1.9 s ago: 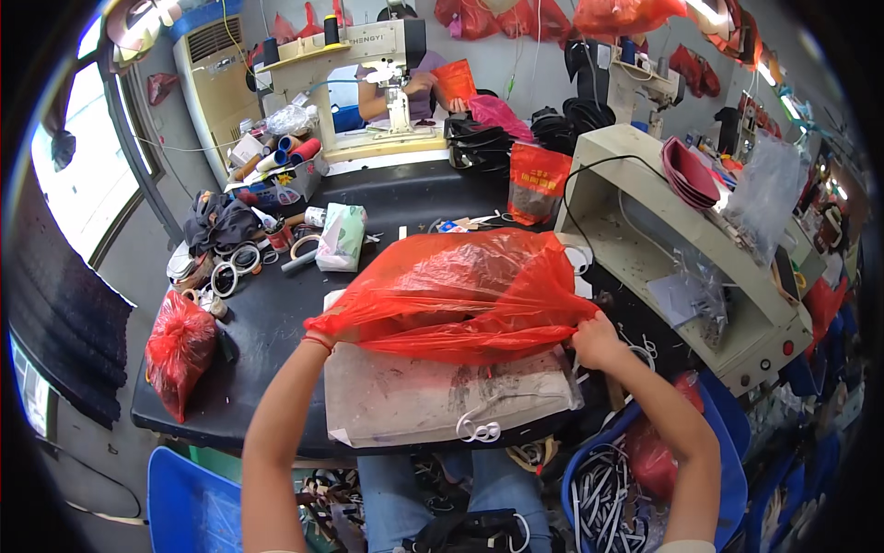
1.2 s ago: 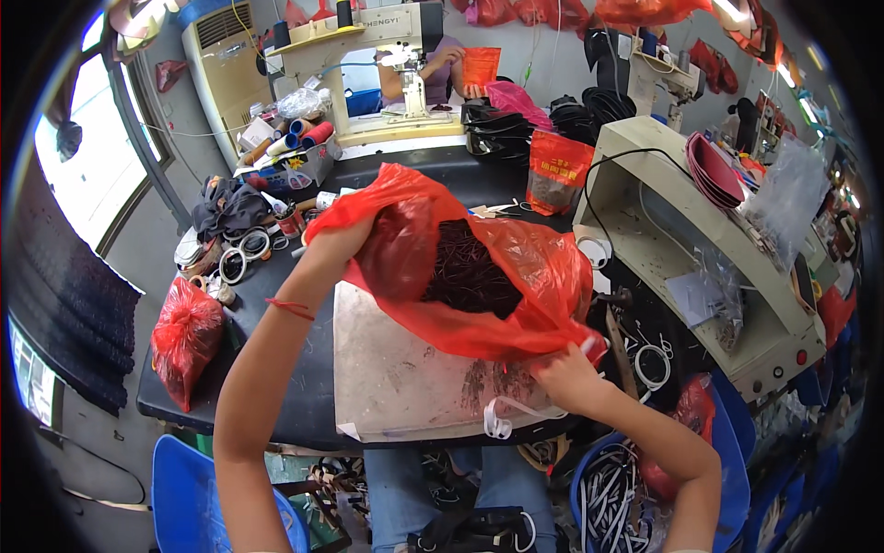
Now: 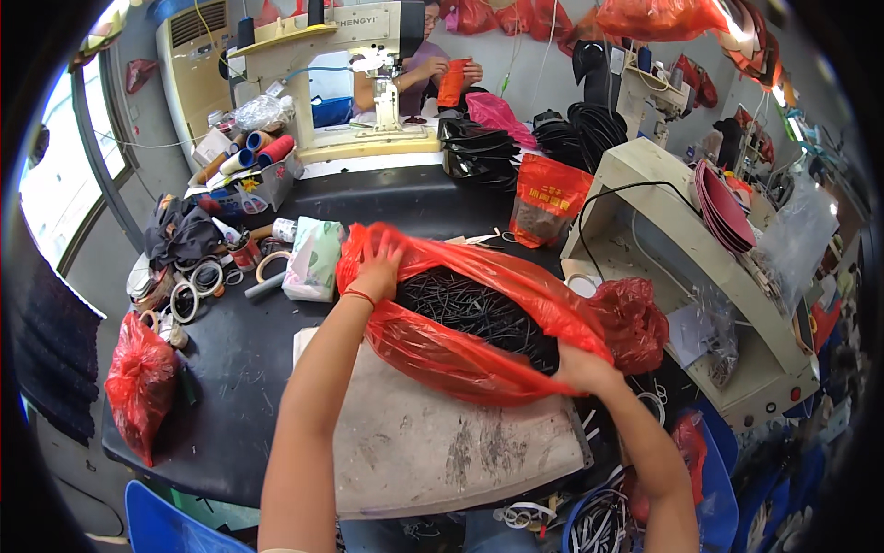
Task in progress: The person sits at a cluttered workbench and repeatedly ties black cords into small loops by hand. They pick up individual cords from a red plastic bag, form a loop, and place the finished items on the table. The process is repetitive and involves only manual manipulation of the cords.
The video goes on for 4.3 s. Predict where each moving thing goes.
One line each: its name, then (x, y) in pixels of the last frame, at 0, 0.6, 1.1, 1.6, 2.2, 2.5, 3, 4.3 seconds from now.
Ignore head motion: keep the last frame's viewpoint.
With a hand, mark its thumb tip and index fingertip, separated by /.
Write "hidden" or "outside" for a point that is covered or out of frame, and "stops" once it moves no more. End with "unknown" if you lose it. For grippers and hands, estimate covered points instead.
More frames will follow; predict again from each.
large red plastic bag: (470, 315) (472, 287) (456, 304) stops
bunch of black cords: (472, 312) (472, 273) (463, 343) (459, 356) stops
black cord: hidden hidden hidden hidden (455, 447) (470, 490) (463, 506) (418, 505)
left hand: (385, 291)/(399, 247) (431, 281)/(434, 241) (404, 394)/(416, 339) (403, 498)/(398, 475) (442, 460)/(452, 435) (469, 491)/(475, 493) (457, 516)/(467, 507) (415, 514)/(430, 510)
right hand: (534, 384)/(555, 320) (499, 253)/(485, 227) (496, 394)/(485, 327) (442, 372)/(448, 361) (472, 449)/(469, 443) (531, 475)/(534, 438) (509, 465)/(516, 460) (439, 514)/(430, 506)

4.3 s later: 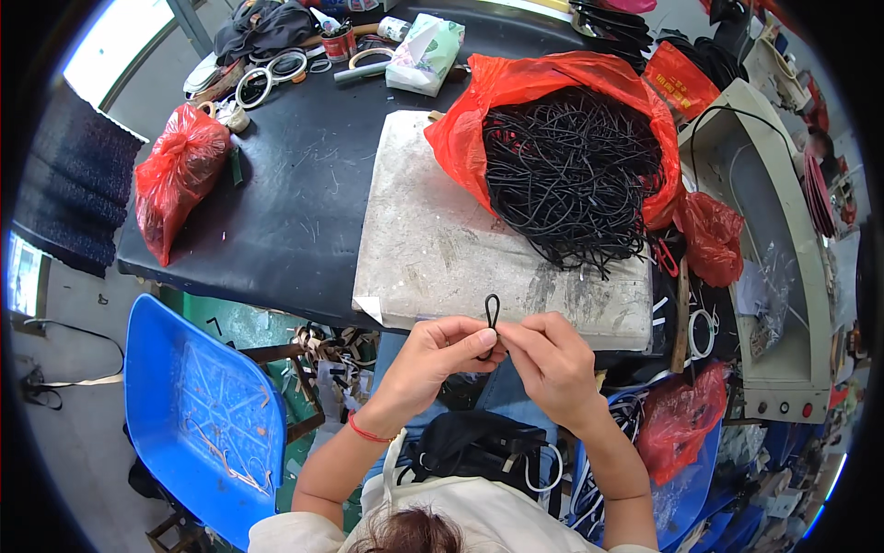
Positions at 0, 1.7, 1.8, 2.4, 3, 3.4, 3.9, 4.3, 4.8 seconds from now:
black cord: (492, 324) (492, 322) (486, 320) (499, 321) (500, 335) (504, 359) (511, 352) (522, 356) (505, 333)
left hand: (487, 334)/(500, 335) (481, 332)/(489, 332) (476, 331)/(483, 330) (486, 331)/(496, 312) (491, 345)/(475, 310) (501, 374)/(491, 316) (506, 368)/(504, 352) (506, 378)/(507, 355) (498, 341)/(500, 334)
right hand: (512, 342)/(509, 327) (528, 337)/(522, 320) (535, 338)/(528, 322) (513, 355)/(503, 335) (500, 329)/(506, 324) (512, 312)/(511, 321) (519, 334)/(516, 341) (531, 318)/(530, 339) (515, 344)/(509, 338)

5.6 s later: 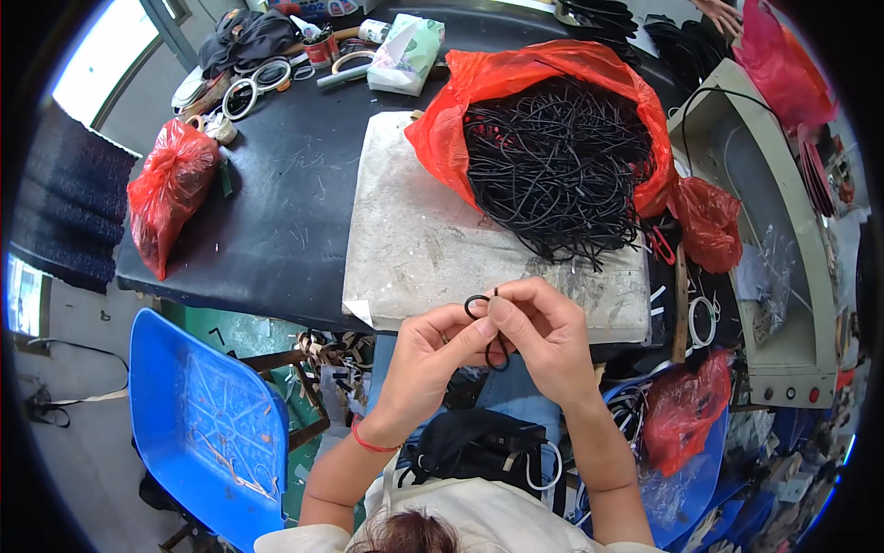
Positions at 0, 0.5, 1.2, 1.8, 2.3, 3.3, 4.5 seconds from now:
black cord: (490, 326) (495, 333) (500, 334) (494, 331) (492, 331) (320, 243) (320, 243)
left hand: (485, 322)/(500, 319) (487, 328)/(496, 323) (493, 347)/(498, 330) (485, 340)/(491, 332) (480, 340)/(495, 334) (333, 259)/(309, 219) (461, 281)/(475, 271)
right hand: (500, 304)/(497, 301) (512, 288)/(508, 298) (506, 317)/(509, 325) (512, 319)/(506, 321) (512, 327)/(501, 332) (543, 233)/(541, 223) (502, 305)/(484, 276)

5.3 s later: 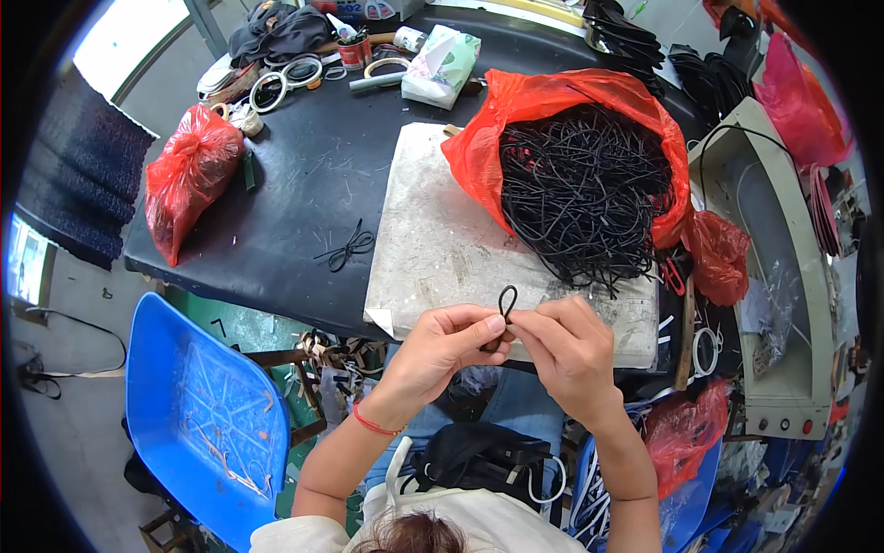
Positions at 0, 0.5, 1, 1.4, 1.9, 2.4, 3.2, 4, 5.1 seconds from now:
black cord: (506, 317) (512, 346) (496, 322) (500, 323) (512, 365) (510, 363) (519, 359) (504, 341) (507, 332)
left hand: (495, 318)/(506, 325) (506, 357)/(509, 345) (488, 330)/(495, 314) (496, 338)/(488, 317) (510, 384)/(503, 329) (507, 369)/(509, 353) (509, 377)/(507, 365) (494, 347)/(497, 346) (494, 338)/(501, 325)
right hand: (527, 327)/(524, 314) (548, 330)/(534, 321) (507, 360)/(497, 342) (506, 333)/(511, 330) (517, 323)/(517, 331) (524, 334)/(520, 337) (518, 328)/(521, 340) (513, 350)/(507, 345) (533, 331)/(526, 325)

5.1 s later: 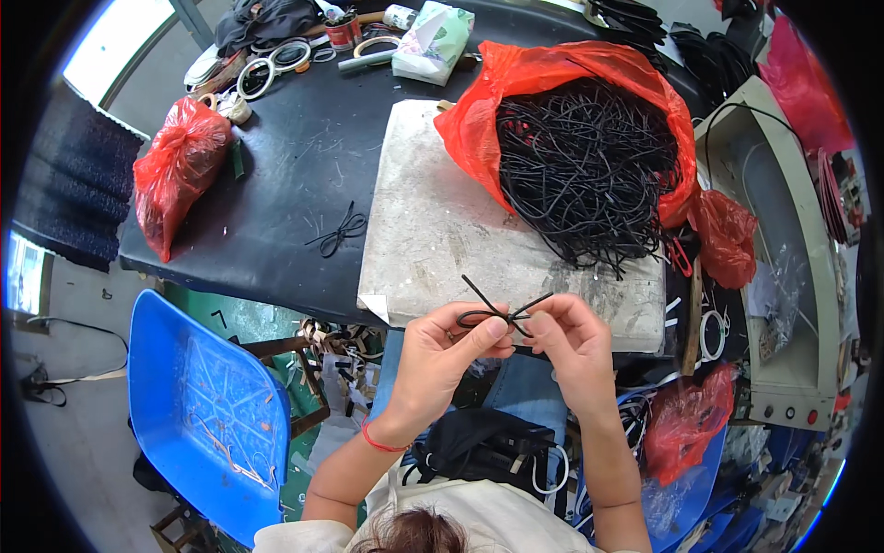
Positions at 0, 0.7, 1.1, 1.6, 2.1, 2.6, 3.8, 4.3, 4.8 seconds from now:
black cord: (508, 318) (514, 324) (518, 336) (512, 333) (500, 323) (506, 326) (329, 228) stops
black cord: hidden hidden hidden hidden hidden hidden (511, 347) (492, 274) (484, 294)
left hand: (495, 323)/(503, 309) (503, 331)/(507, 325) (508, 344)/(510, 335) (499, 344)/(503, 338) (494, 329)/(497, 333) (506, 338)/(507, 329) (497, 358)/(503, 321) (481, 323)/(496, 320) (481, 300)/(487, 289)
right hand: (537, 316)/(529, 309) (525, 318)/(522, 320) (527, 326)/(525, 330) (521, 316)/(519, 330) (513, 339)/(505, 330) (515, 311)/(516, 324) (560, 325)/(558, 296) (560, 292)/(564, 278) (506, 311)/(509, 300)

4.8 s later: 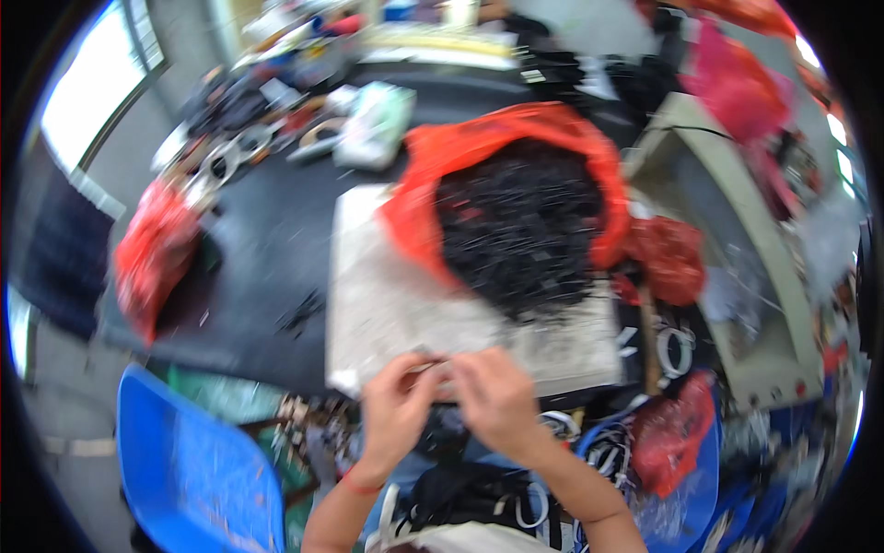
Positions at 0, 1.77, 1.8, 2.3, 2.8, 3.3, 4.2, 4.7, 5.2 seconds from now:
black cord: (434, 362) (474, 358) (468, 351) (485, 368) (476, 384) (483, 377) (493, 382) (487, 398) (478, 387)
left hand: (432, 367)/(436, 357) (459, 365)/(466, 369) (453, 360)/(460, 363) (472, 377)/(479, 368) (466, 395)/(464, 376) (467, 391)/(448, 366) (482, 398)/(481, 387) (483, 409)/(483, 403) (470, 401)/(475, 392)
right hand: (454, 374)/(455, 364) (499, 379)/(499, 367) (504, 380)/(502, 368) (499, 394)/(495, 381) (486, 398)/(481, 393) (475, 386)/(478, 369) (516, 352)/(495, 362) (489, 376)/(499, 397) (490, 365)/(489, 377)

